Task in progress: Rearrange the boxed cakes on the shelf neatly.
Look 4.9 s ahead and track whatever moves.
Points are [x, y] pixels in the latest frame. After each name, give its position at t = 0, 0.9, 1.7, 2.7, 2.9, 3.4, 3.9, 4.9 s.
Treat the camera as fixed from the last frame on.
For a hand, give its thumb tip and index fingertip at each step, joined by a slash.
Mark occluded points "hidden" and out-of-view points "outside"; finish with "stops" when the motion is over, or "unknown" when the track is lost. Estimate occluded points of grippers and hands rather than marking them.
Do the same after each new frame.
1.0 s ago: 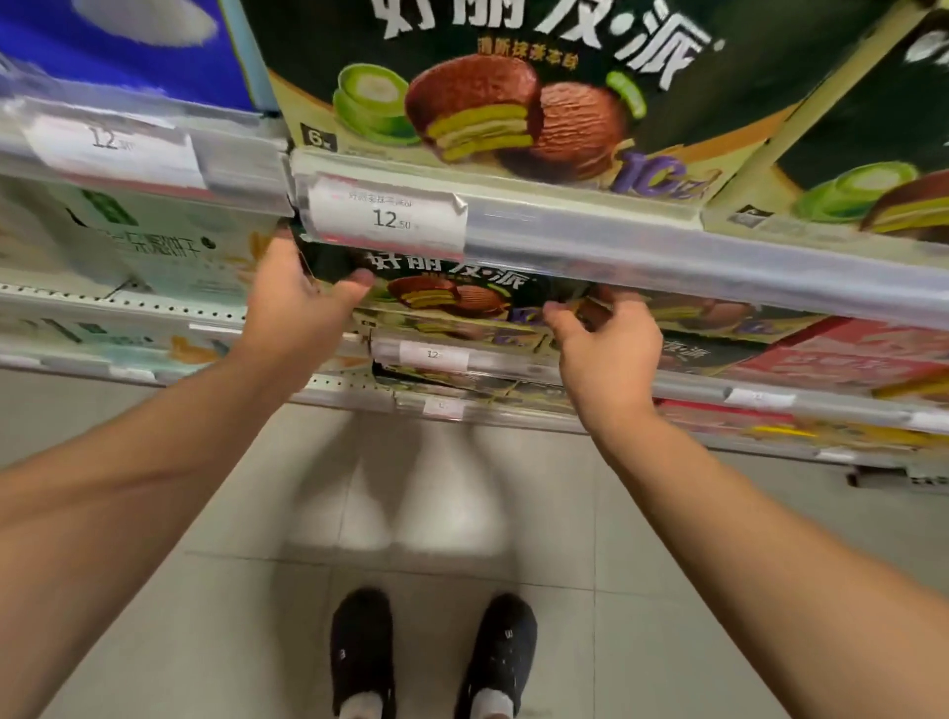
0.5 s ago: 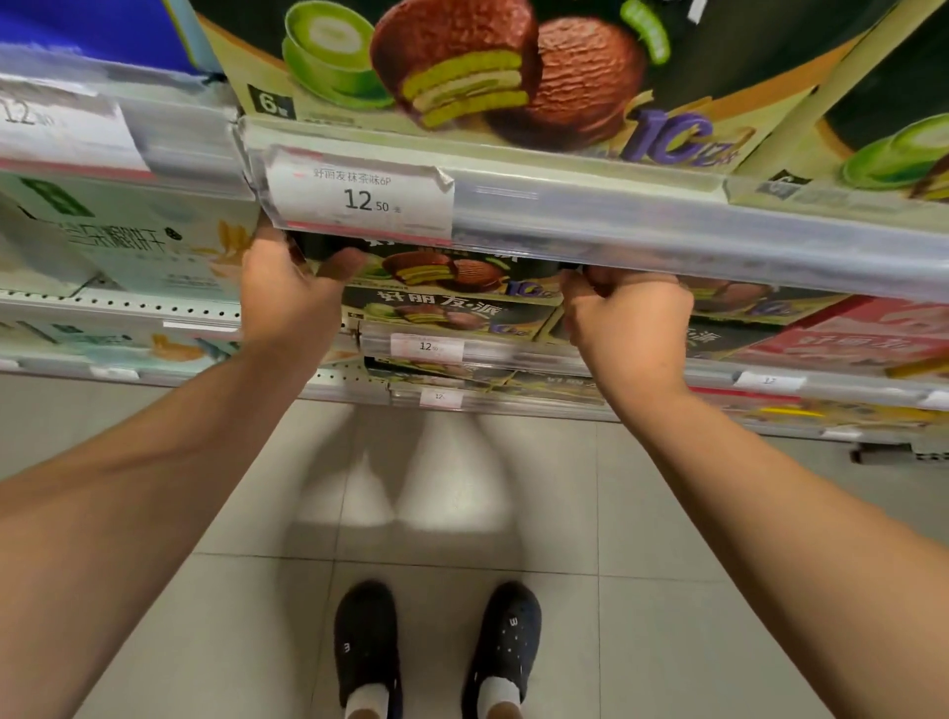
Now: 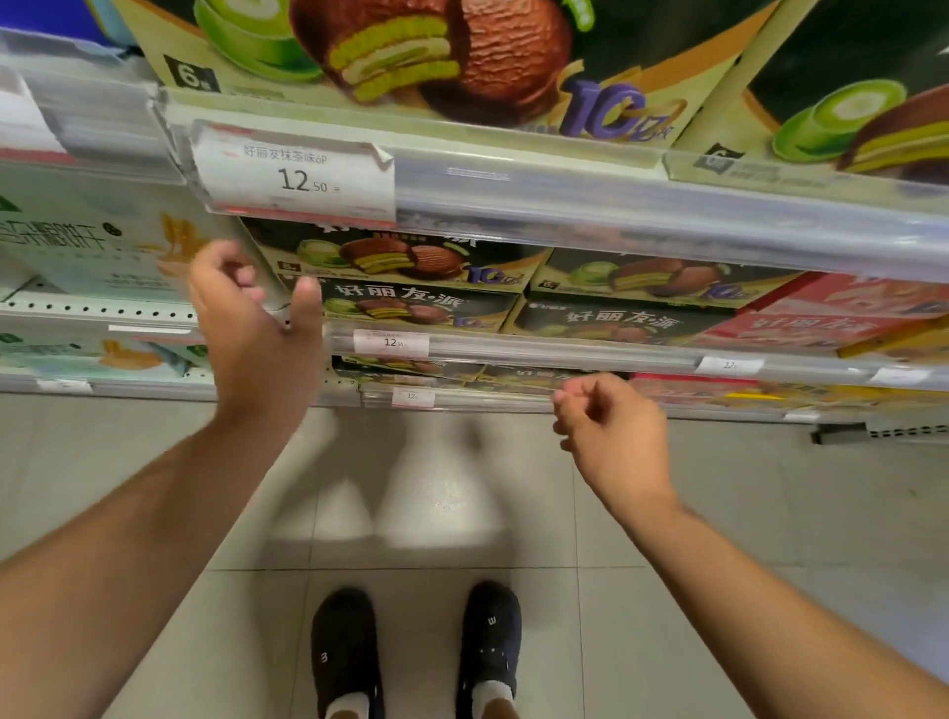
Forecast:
dark green matcha pie box: [660, 276] [663, 249] [602, 228] stops
pink strawberry pie box: [793, 331] [793, 331] [793, 331] [792, 328] [789, 325] [794, 333] [811, 347] [800, 342]
left hand: [311, 278]/[253, 250] [542, 339]/[515, 296] [595, 383]/[613, 381] [748, 308]/[732, 295] [719, 316]/[720, 296] [735, 311]/[742, 333] [756, 326]/[758, 337] [811, 371]/[805, 392]
right hand: [563, 393]/[561, 404] [683, 256]/[715, 194] [681, 406]/[671, 361] [873, 364]/[909, 320] [875, 360]/[919, 314] [878, 371]/[920, 313] [917, 370]/[936, 338] outside

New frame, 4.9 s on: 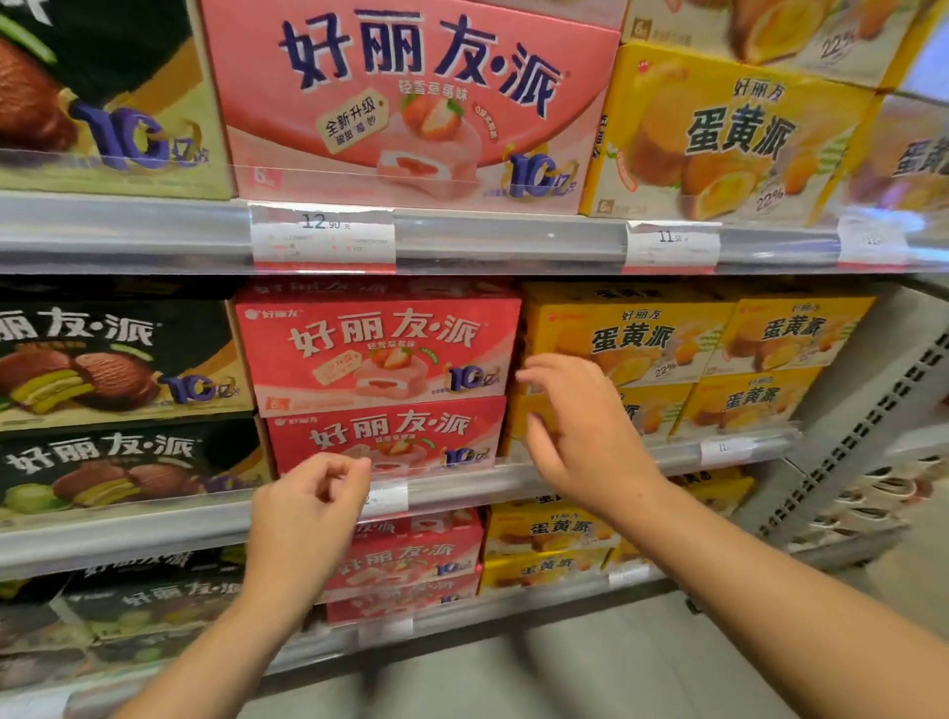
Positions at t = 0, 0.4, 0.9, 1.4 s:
left hand: [362, 460]/[366, 489] [559, 442]/[525, 396] [557, 413]/[517, 377] [553, 432]/[510, 385]
right hand: [530, 419]/[520, 376] [700, 431]/[704, 409] [681, 404]/[690, 376] [669, 410]/[682, 372]

